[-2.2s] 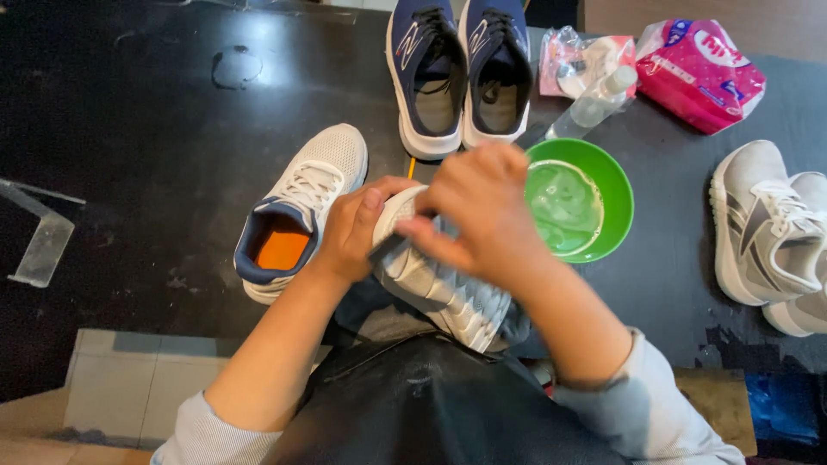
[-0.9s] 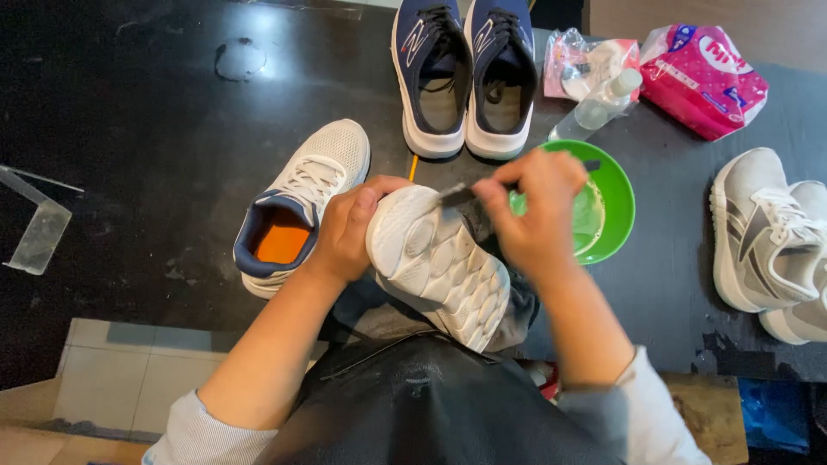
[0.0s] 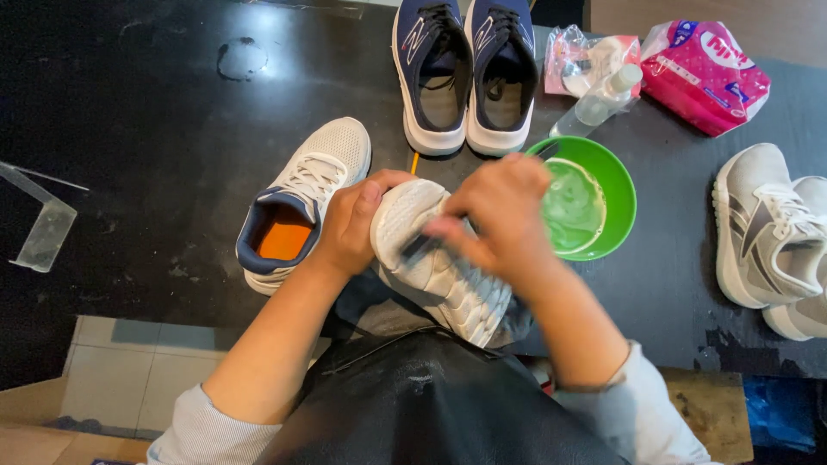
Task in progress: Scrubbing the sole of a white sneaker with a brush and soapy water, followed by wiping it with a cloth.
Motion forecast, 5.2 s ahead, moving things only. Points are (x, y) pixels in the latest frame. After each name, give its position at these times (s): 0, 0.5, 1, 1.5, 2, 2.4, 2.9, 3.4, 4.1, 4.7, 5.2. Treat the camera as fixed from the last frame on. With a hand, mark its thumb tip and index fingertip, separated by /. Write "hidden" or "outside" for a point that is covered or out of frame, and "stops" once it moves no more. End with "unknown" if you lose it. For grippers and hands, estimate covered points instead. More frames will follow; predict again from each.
white sneaker with patterned sole: (439, 271) (441, 260) (428, 258) (440, 261) (439, 259) (440, 261) (434, 269) (441, 260) (440, 262) (428, 263) (443, 263)
black toothbrush-style brush: (476, 201) (524, 163) (457, 221) (492, 185) (524, 163) (516, 173) (459, 209) (513, 159) (494, 176) (455, 216) (487, 173)
right hand: (423, 225)/(448, 219) (478, 178)/(498, 174) (401, 252)/(425, 245) (444, 198)/(463, 194) (476, 177)/(497, 174) (472, 183)/(489, 181) (408, 239)/(434, 230) (471, 166)/(493, 167) (447, 186)/(467, 186) (398, 246)/(427, 240) (439, 185)/(463, 185)

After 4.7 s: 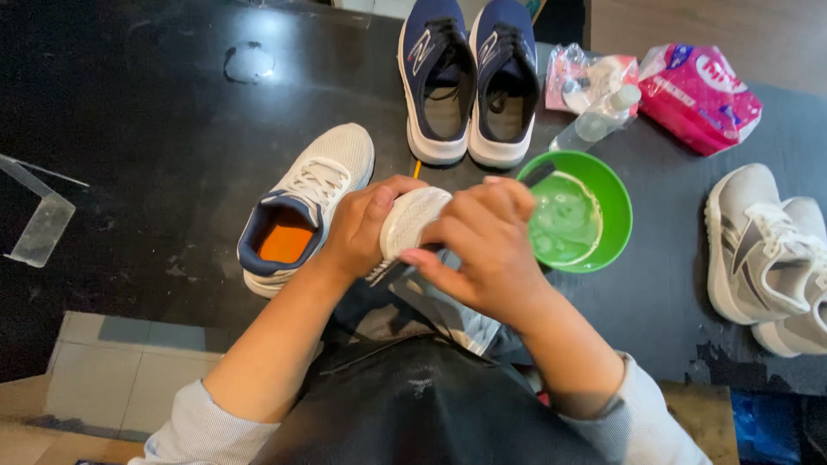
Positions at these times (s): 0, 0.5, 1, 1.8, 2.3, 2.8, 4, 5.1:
black toothbrush-style brush: (459, 226) (491, 186) (507, 166) (472, 198) (480, 198) (512, 192) (509, 204) (510, 188)
right hand: (402, 254)/(430, 249) (444, 195)/(467, 196) (464, 175)/(488, 177) (427, 203)/(451, 208) (433, 206)/(452, 207) (478, 191)/(496, 196) (457, 220)/(480, 215) (460, 203)/(482, 203)

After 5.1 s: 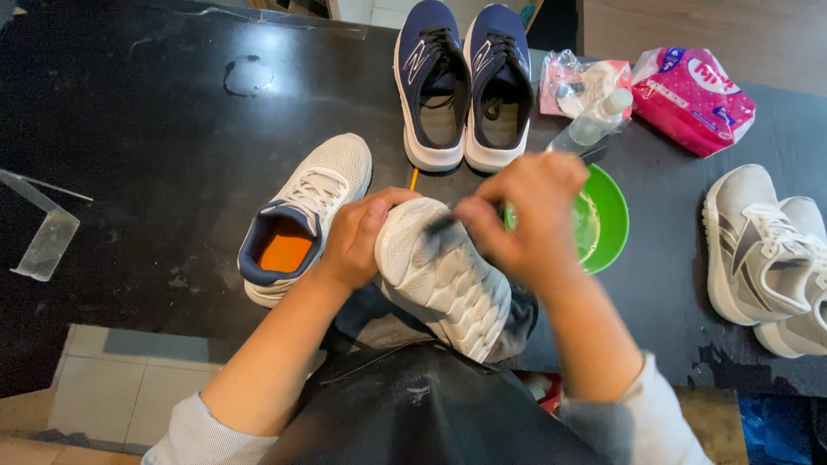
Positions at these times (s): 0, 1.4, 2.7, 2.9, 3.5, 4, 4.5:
black toothbrush-style brush: (504, 194) (509, 172) (493, 202) (510, 205) (496, 223) (468, 209) (506, 181)
right hand: (455, 209)/(478, 209) (466, 181)/(486, 180) (444, 206)/(462, 208) (468, 202)/(486, 210) (455, 222)/(470, 227) (421, 217)/(443, 217) (467, 185)/(486, 187)

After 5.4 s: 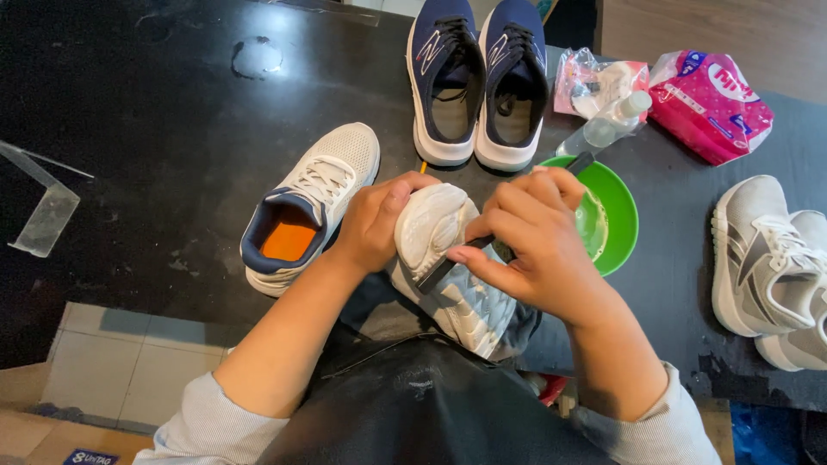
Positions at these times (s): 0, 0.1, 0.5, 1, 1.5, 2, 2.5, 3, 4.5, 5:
white sneaker with patterned sole: (448, 278) (450, 279) (453, 268) (450, 265) (450, 264) (447, 274) (449, 265) (449, 272) (449, 309) (453, 308)
black toothbrush-style brush: (501, 223) (492, 225) (512, 196) (527, 190) (516, 188) (473, 218) (528, 178) (483, 213) (466, 249) (479, 238)
left hand: (399, 181)/(446, 188) (398, 184)/(445, 190) (392, 180)/(436, 188) (388, 178)/(430, 185) (388, 177)/(429, 183) (388, 179)/(430, 186) (387, 180)/(430, 188) (389, 182)/(430, 186) (359, 248)/(414, 236) (391, 249)/(419, 244)
right hand: (449, 255)/(473, 244) (441, 255)/(464, 244) (462, 217)/(484, 213) (475, 209)/(496, 206) (475, 197)/(496, 196) (428, 246)/(450, 240) (480, 193)/(502, 192) (440, 232)/(463, 228) (432, 269)/(446, 259) (430, 259)/(460, 256)

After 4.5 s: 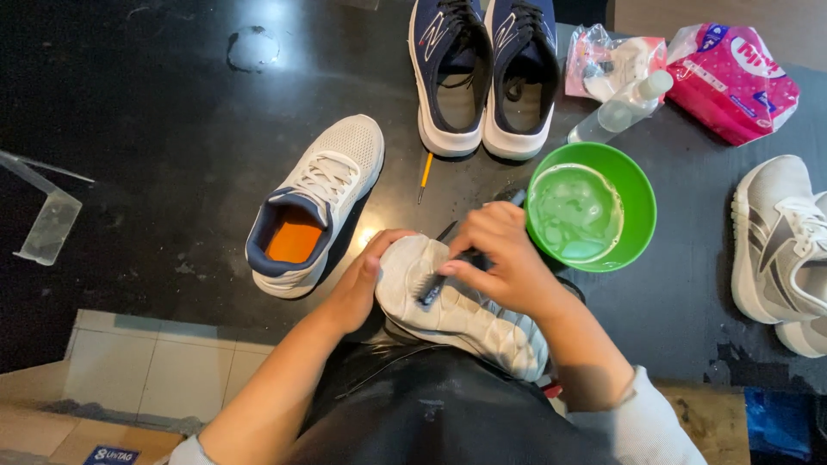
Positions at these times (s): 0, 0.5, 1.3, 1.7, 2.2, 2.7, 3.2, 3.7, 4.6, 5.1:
white sneaker with patterned sole: (457, 311) (462, 308) (461, 307) (462, 303) (455, 310) (459, 300) (456, 308) (463, 300) (463, 296) (459, 292)
black toothbrush-style brush: (473, 248) (486, 236) (481, 226) (502, 209) (463, 247) (477, 198) (479, 244) (510, 227) (528, 247) (581, 256)
left hand: (362, 254)/(419, 234) (395, 250)/(424, 242) (399, 254)/(424, 241) (403, 249)/(428, 239) (405, 248)/(428, 239) (404, 245)/(429, 236) (403, 242)/(426, 238) (405, 244)/(433, 233) (454, 213)/(453, 223) (416, 222)/(438, 214)
right hand: (439, 271)/(453, 259) (437, 261)/(468, 255) (441, 226)/(469, 246) (460, 200)/(488, 224) (417, 243)/(456, 266) (436, 192)/(466, 209) (430, 239)/(463, 268) (471, 217)/(497, 243) (512, 254)/(507, 234) (565, 258)/(558, 242)

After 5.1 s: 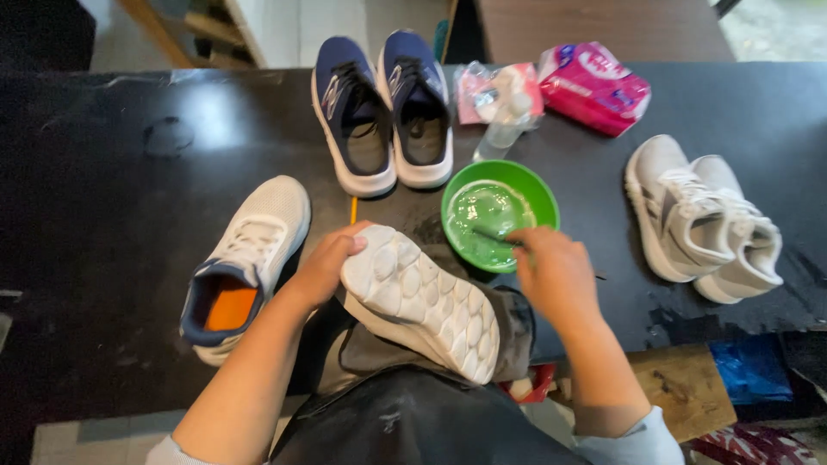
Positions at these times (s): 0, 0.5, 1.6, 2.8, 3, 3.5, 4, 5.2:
white sneaker with patterned sole: (419, 302) (426, 313) (430, 306) (433, 308) (433, 307) (433, 306) (427, 313) (439, 310)
black toothbrush-style brush: (534, 252) (464, 269) (469, 240) (469, 243) (468, 239) (485, 231) (451, 263) (477, 240)
left hand: (367, 241)/(390, 231) (369, 252)/(399, 238) (365, 259)/(394, 242) (371, 254)/(400, 241) (372, 256)/(399, 242) (374, 256)/(401, 242) (375, 253)/(402, 242) (379, 259)/(406, 244)
right hand: (519, 256)/(510, 242) (419, 292)/(435, 287) (429, 258)/(450, 256) (423, 257)/(448, 257) (425, 239)/(456, 254) (444, 223)/(468, 248) (412, 255)/(435, 276) (440, 242)/(461, 263)

